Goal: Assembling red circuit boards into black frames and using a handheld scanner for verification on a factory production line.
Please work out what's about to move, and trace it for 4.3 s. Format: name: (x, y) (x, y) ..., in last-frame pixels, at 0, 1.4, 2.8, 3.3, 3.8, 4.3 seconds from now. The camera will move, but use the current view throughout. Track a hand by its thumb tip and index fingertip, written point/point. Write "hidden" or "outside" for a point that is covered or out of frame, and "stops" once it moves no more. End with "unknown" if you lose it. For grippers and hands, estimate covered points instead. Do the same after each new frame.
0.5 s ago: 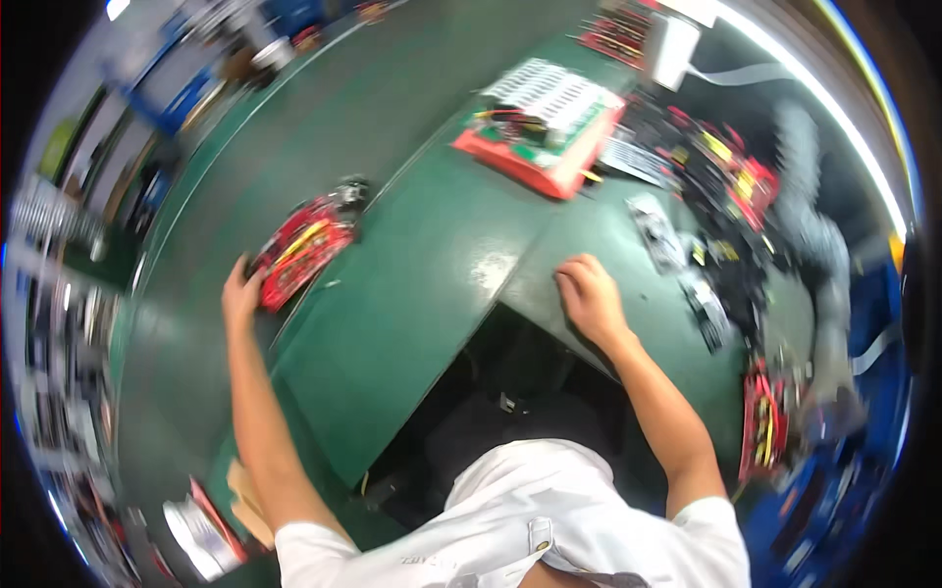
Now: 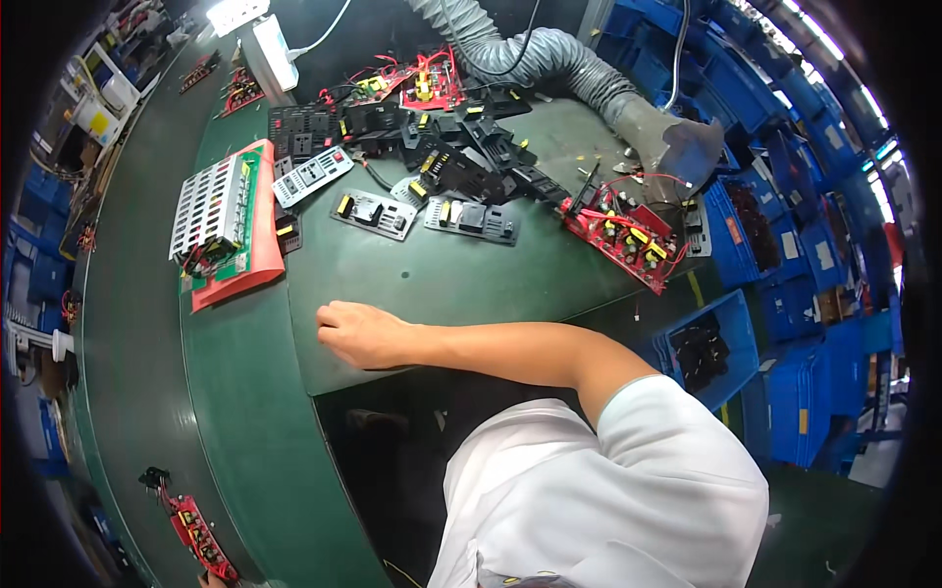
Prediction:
red circuit board with black end panels: (197, 535) hidden outside stops
left hand: (203, 556)/(203, 566) (377, 441)/(367, 426) (427, 448)/(421, 437) (465, 524)/(433, 511) (542, 579)/(523, 563) outside/(498, 581)
right hand: (337, 346)/(337, 340) (472, 413)/(467, 410) (542, 420)/(554, 423) (568, 415)/(581, 415) (661, 421)/(673, 418) (604, 383)/(619, 375)

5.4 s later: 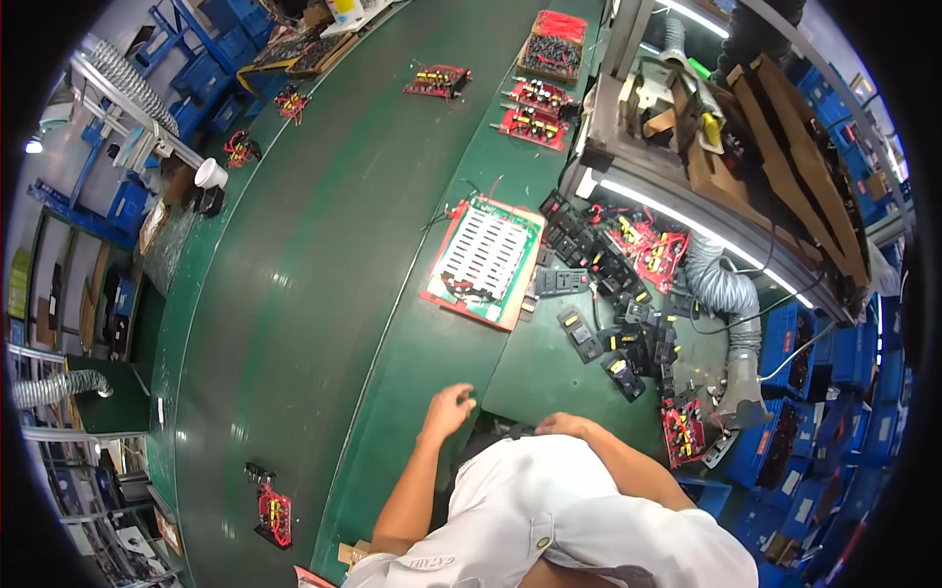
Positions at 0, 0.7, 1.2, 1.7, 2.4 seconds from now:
left hand: (469, 400)/(469, 384) (443, 379)/(443, 361) (400, 404)/(403, 395) (364, 364)/(365, 351) (335, 303)/(322, 301)
right hand: (535, 431)/(538, 429) (518, 388)/(523, 396) (463, 441)/(461, 443) (486, 448)/(514, 455) (408, 143)/(418, 142)

